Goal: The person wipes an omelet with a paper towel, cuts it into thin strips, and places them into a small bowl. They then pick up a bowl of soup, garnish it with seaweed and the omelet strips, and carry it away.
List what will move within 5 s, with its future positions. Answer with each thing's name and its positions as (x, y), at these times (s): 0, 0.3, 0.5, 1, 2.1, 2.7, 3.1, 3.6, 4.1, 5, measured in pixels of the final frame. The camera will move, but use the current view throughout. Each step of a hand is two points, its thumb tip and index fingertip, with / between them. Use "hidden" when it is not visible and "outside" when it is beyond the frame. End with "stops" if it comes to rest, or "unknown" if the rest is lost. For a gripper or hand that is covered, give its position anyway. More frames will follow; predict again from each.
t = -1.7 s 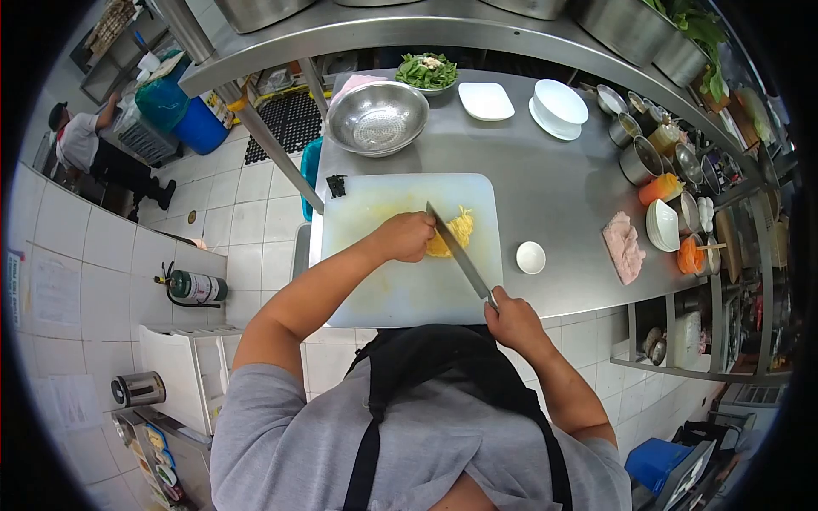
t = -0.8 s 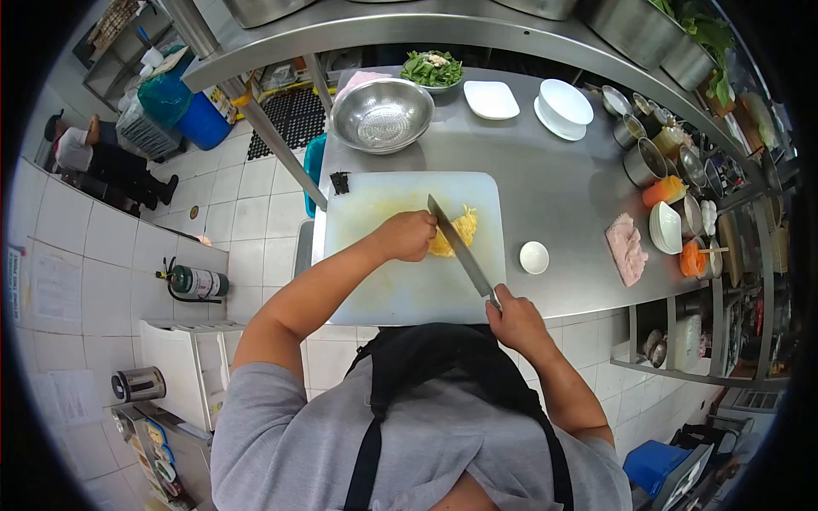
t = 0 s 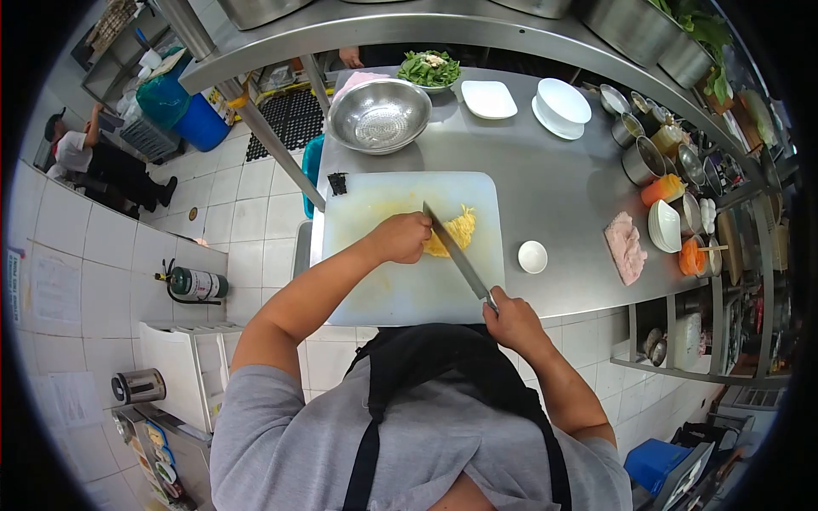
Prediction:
steel cleaver: (460, 258) (461, 260) (460, 263) (457, 262) (453, 259) (451, 264) (449, 262) stops
left hand: (415, 244)/(418, 244) (416, 242)/(419, 243) (415, 246)/(420, 246) (412, 248)/(415, 249) (408, 250)/(411, 250) (407, 249)/(412, 248) (405, 249)/(410, 248) (402, 251)/(405, 252) (402, 254)/(407, 251) (398, 261)/(406, 257)

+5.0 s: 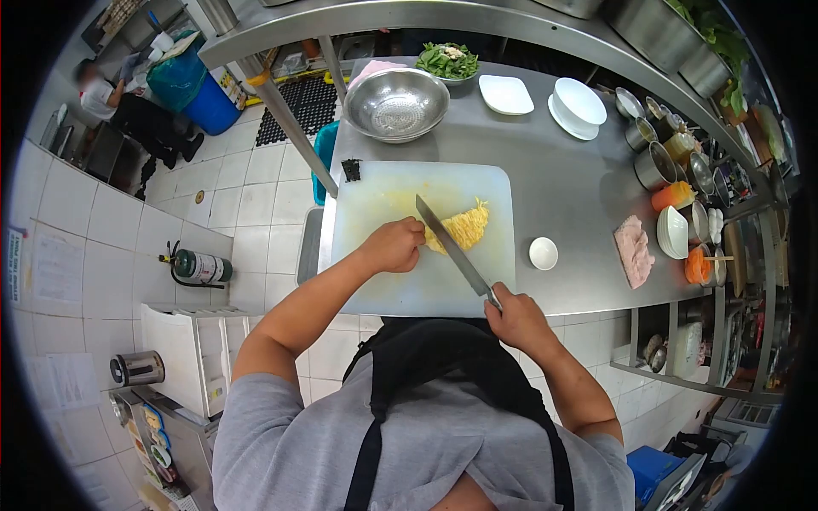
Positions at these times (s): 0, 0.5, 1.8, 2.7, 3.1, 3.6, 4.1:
steel cleaver: (458, 254) (454, 250) (448, 258) (453, 255) (450, 257) (519, 233) (500, 243)
left hand: (410, 250)/(419, 247) (410, 250)/(420, 246) (409, 253)/(417, 249) (376, 237)/(379, 232) (378, 242)/(382, 237) (384, 237)/(386, 229) (408, 243)/(408, 235)
right hand: (486, 307)/(494, 298) (484, 301)/(492, 293) (483, 304)/(490, 297) (484, 306)/(491, 297) (482, 307)/(490, 300) (538, 283)/(546, 283) (522, 292)/(529, 286)

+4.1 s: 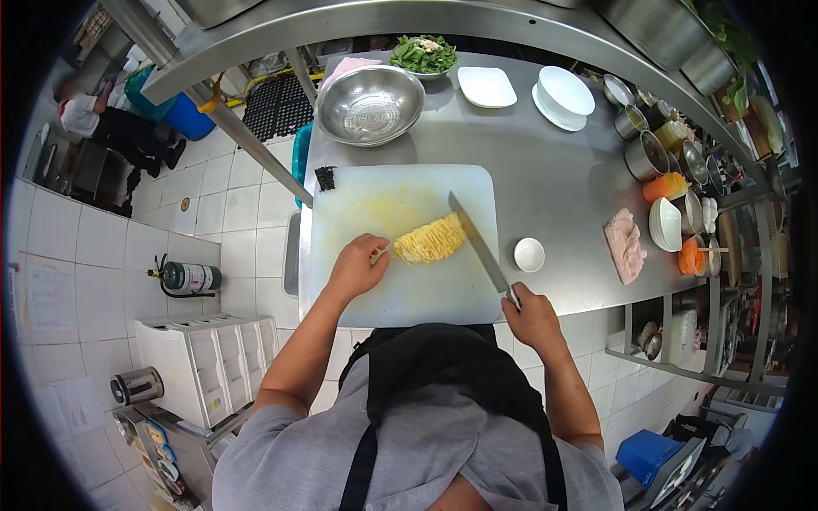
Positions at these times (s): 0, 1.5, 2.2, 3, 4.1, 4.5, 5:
steel cleaver: (482, 250) (465, 280) (484, 276) (562, 288) (573, 303) stops
portion of yellow omelet strips: hidden hidden (454, 236) (530, 250) (536, 255) (548, 257) (546, 258)
left hand: (385, 255)/(386, 246) (422, 256)/(408, 249) (384, 246)/(382, 239) (388, 240)/(386, 234) (532, 245)/(533, 238) (540, 255)/(544, 250) (541, 267)/(546, 246)
right hand: (506, 301)/(513, 295) (494, 319)/(495, 325) (517, 320)/(511, 324) (572, 337)/(576, 345) (568, 349)/(565, 356) stops

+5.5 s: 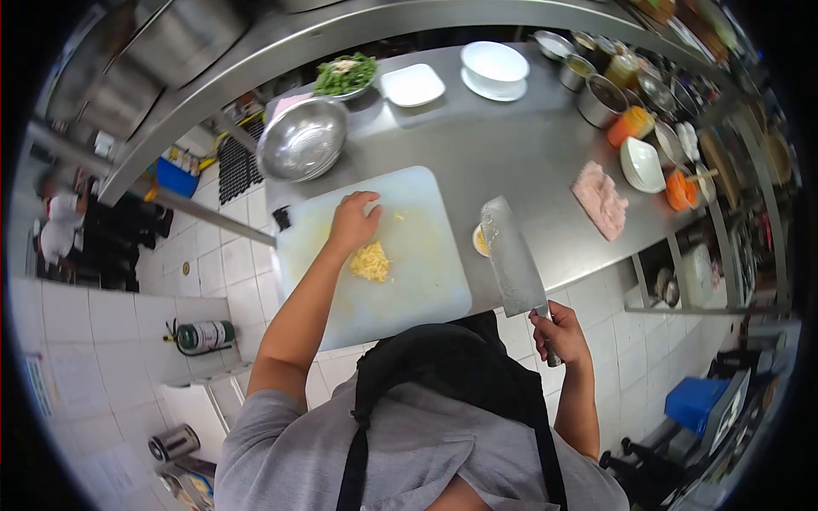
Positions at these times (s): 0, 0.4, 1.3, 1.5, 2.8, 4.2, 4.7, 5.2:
steel cleaver: (514, 262) (461, 241) (399, 264) (398, 264) (410, 276) (521, 270) (528, 265) (516, 268)
left hand: (381, 208)/(379, 197) (374, 238)/(379, 230) (337, 259)/(337, 249) (335, 263)/(336, 253) (365, 264)/(363, 256) (397, 269)/(395, 253) (394, 262)/(392, 254) (368, 246)/(370, 238)
right hand: (533, 316)/(532, 321) (489, 285)/(494, 293) (441, 310)/(450, 300) (439, 310)/(447, 300) (446, 309)/(449, 313) (541, 315)/(543, 322) (553, 321)/(559, 320) (537, 324)/(537, 327)

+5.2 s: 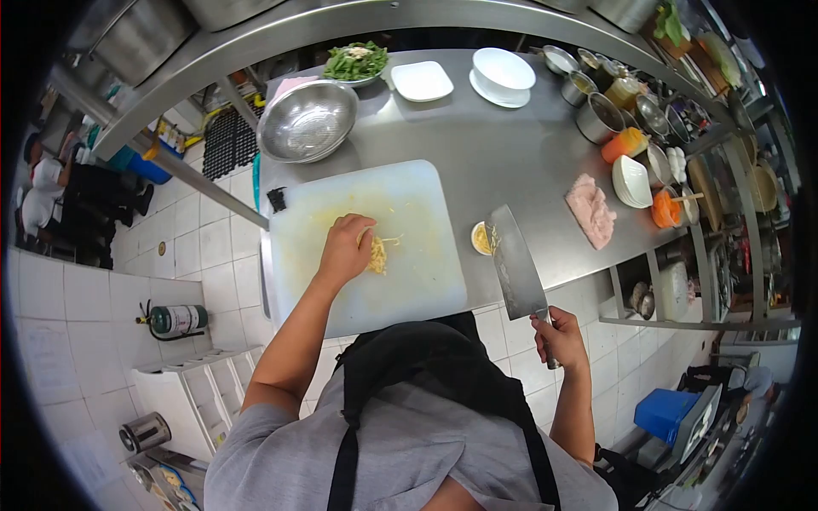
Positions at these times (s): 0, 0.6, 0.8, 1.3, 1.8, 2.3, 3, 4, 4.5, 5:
steel cleaver: (518, 266) (440, 233) (418, 248) (424, 238) (407, 247) (406, 254) (401, 236) hidden hidden hidden
small round white bowl: (483, 238) (483, 238) (483, 238) (483, 238) (483, 238) (483, 238) (483, 238) (344, 336) (231, 485) outside
portion of yellow omelet strips: (484, 238) (484, 238) (484, 238) (484, 238) (484, 238) (484, 238) (484, 238) (343, 339) (231, 485) outside
left hand: (371, 234)/(374, 226) (337, 256)/(339, 249) (341, 261)/(341, 252) (342, 262)/(340, 250) (339, 262)/(340, 251) (327, 254)/(327, 243) (330, 268)/(327, 258) (345, 478)/(351, 482) outside (436, 466)/(437, 462)
right hand: (534, 321)/(533, 324) (468, 282)/(477, 276) (453, 293)/(461, 285) (457, 285)/(464, 277) (443, 290)/(450, 279) (445, 297)/(450, 285) (486, 249)/(499, 215) (352, 345)/(326, 307) (243, 499)/(218, 497) outside

